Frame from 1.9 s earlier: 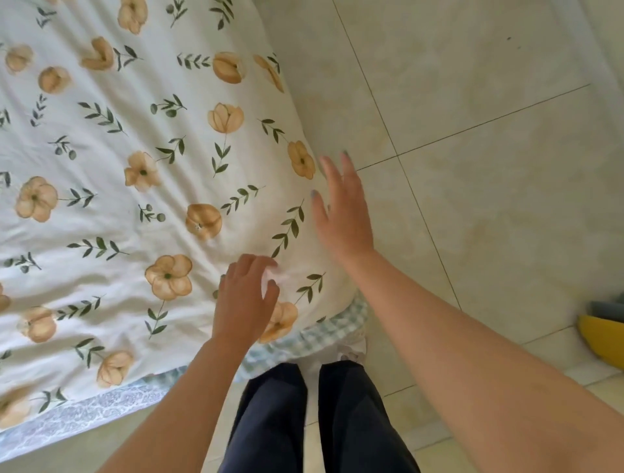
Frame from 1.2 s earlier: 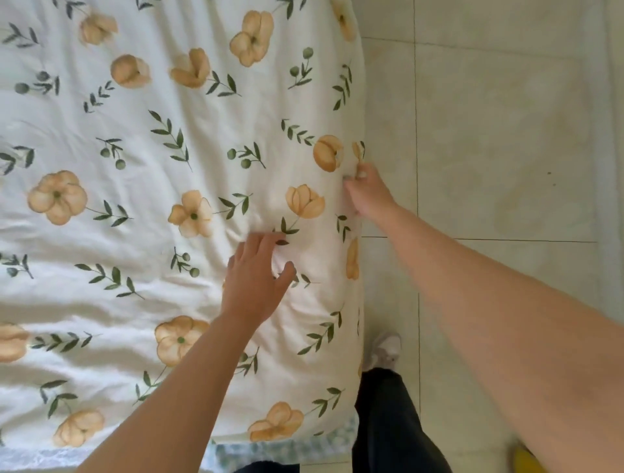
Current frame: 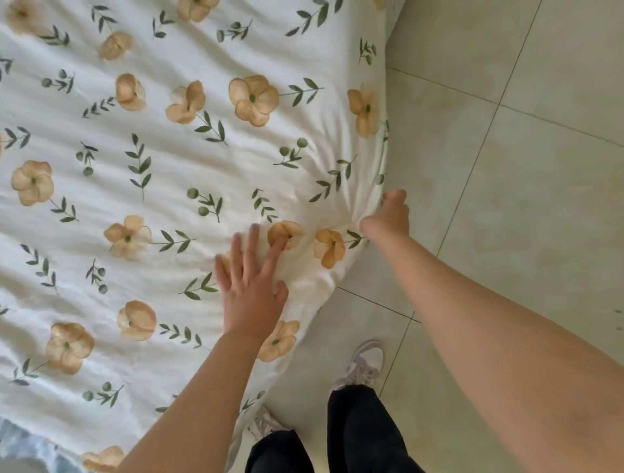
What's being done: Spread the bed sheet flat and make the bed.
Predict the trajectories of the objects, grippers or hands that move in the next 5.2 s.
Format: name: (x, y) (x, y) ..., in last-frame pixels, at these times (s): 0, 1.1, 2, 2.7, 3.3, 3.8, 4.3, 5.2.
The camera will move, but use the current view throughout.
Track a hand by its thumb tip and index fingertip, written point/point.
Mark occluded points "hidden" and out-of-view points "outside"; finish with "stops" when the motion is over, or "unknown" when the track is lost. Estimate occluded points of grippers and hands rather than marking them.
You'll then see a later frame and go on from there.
white floral bed sheet: (175, 195) (184, 62) (195, 83) (212, 60) (293, 33) (267, 16) (267, 16) outside
left hand: (279, 284)/(276, 237) (368, 25)/outside (261, 2)/outside outside outside (498, 34)/(491, 45) outside outside
right hand: (363, 220)/(383, 199) outside outside outside outside outside outside outside

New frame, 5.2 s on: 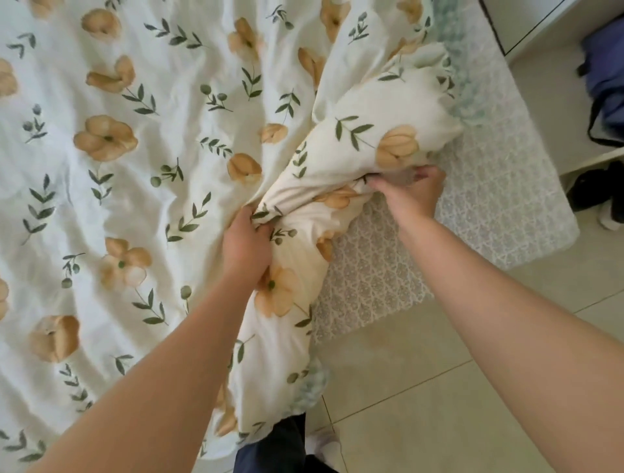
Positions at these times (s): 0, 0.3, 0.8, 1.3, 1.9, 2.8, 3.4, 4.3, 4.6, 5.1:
white floral bed sheet: (185, 185) (177, 190) (236, 188) (328, 265) (300, 246) (280, 279) (404, 248) (424, 222) (434, 207) (502, 178)
left hand: (264, 217)/(258, 204) (256, 222)/(246, 208) (350, 292)/(317, 240) (415, 361)/(428, 318) (366, 382)/(352, 364) (294, 402)/(295, 386) (506, 307)/(502, 287) (516, 249)/(513, 236) (536, 229)/(531, 230) (568, 248)/(557, 236)
right hand: (369, 177)/(400, 165) (357, 138)/(379, 111) (438, 180)/(438, 174) (608, 291)/(583, 293) (420, 335)/(382, 344) (407, 379)/(404, 369) (540, 196)/(534, 173) (525, 180)/(517, 182) (518, 188)/(496, 188) (601, 171)/(581, 178)

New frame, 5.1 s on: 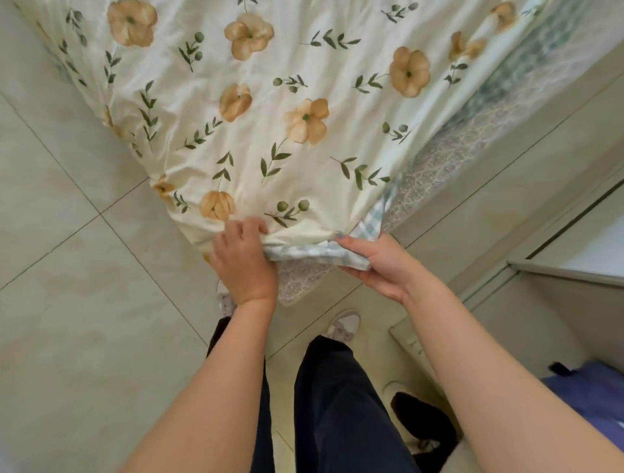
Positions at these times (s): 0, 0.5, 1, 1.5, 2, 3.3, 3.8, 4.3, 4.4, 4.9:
white floral bed sheet: (273, 112) (291, 124) (309, 78) (319, 54) (366, 9) outside outside outside outside outside
left hand: (250, 249)/(260, 235) (274, 311)/(295, 306) (386, 204)/(389, 174) (444, 181)/(434, 145) (451, 168)/(448, 167) (579, 59)/(564, 21) (552, 42)/(558, 43) (584, 47)/(605, 33) (581, 59)/(598, 49) outside
right hand: (335, 239)/(329, 236) (369, 267)/(378, 258) (447, 181)/(455, 165) (473, 92)/(470, 106) (505, 144)/(507, 148) outside outside outside outside outside

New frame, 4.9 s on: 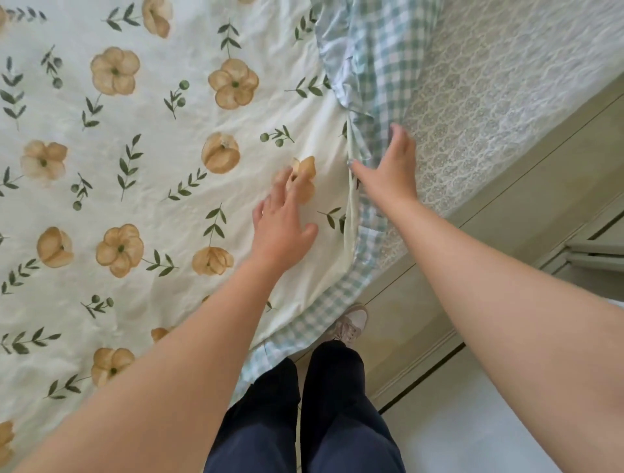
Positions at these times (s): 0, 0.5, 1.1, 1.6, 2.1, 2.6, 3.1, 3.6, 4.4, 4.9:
white floral bed sheet: (175, 185) (210, 133) (258, 121) (286, 85) (285, 54) (305, 61) outside (428, 26) (430, 18) (430, 18)
left hand: (308, 225)/(304, 173) (316, 215)/(318, 178) (409, 225)/(411, 210) (428, 107)/(427, 97) (437, 18)/(385, 14) (473, 82)/(460, 76) (540, 75)/(548, 64) (528, 129)/(541, 124) (593, 48)/(583, 28) outside
right hand: (353, 157)/(395, 122) (432, 120)/(425, 103) (472, 200)/(465, 199) (503, 76)/(495, 74) outside outside outside (622, 25)/(623, 29) outside outside

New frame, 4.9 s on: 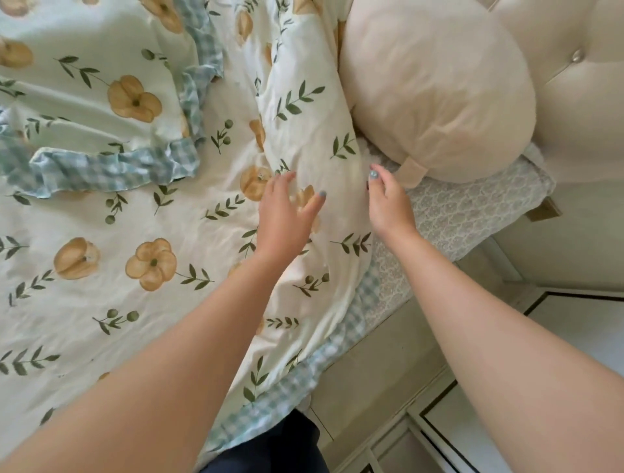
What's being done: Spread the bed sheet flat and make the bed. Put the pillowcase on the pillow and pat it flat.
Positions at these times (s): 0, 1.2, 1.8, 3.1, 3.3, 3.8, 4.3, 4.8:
white floral bed sheet: (175, 273) (175, 273) (175, 273) (175, 273) (175, 273) (175, 273) (208, 199) (280, 159)
round beige plush cushion: (437, 86) (437, 86) (423, 101) (46, 214) (61, 213) (30, 263) stops
small white plush toy with tags: (350, 170) (350, 170) (360, 166) (137, 314) (135, 331) (128, 355) stops
left hand: (323, 191)/(292, 166) (313, 169)/(327, 154) (394, 164)/(346, 157) (112, 342)/(87, 347) (114, 364)/(60, 371) (272, 240)/(247, 174) (250, 191)/(264, 191) (392, 204)/(412, 200)
right hand: (373, 174)/(369, 162) (340, 113)/(333, 119) (435, 115)/(465, 66) (110, 301)/(44, 274) (124, 280)/(80, 265) (295, 158)/(286, 150) (310, 133)/(306, 154) (411, 141)/(401, 139)

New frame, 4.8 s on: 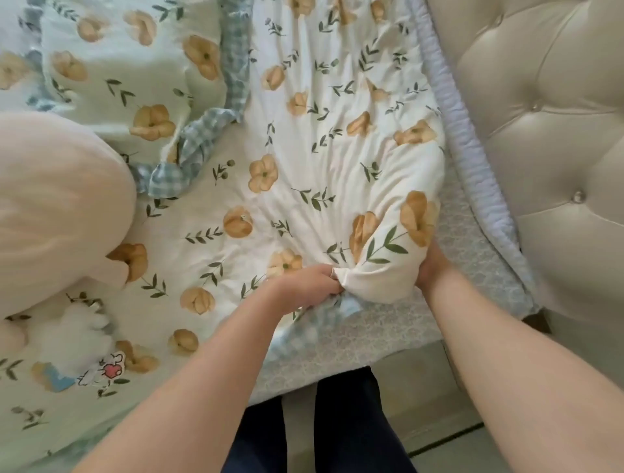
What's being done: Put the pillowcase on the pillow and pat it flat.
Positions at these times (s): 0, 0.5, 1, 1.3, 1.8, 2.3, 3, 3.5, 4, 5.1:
white floral bed sheet: (253, 215) (322, 206) (330, 207) (339, 203) (346, 169) (348, 143) (392, 188) (348, 174) stops
floral pillow with checked ruffle: (137, 78) (137, 78) (137, 78) (137, 78) (137, 78) (137, 78) (137, 78) (137, 78) (137, 78) (125, 24)
left hand: (336, 289)/(353, 292) (413, 300)/(417, 289) (419, 319)/(439, 285) (425, 304)/(440, 303) (423, 231)/(438, 204) (434, 257)/(448, 233) (469, 279)/(472, 276) (395, 229)/(408, 230) (166, 132)/(156, 111) (111, 65)/(74, 61)
right hand: (375, 235)/(366, 231) (532, 232)/(556, 242) (466, 280)/(464, 247) (491, 262)/(485, 248) (449, 171)/(474, 147) (473, 172)/(482, 173) (505, 281)/(511, 264) (437, 251)/(425, 237) (270, 147)/(272, 139) (211, 59)/(209, 55)

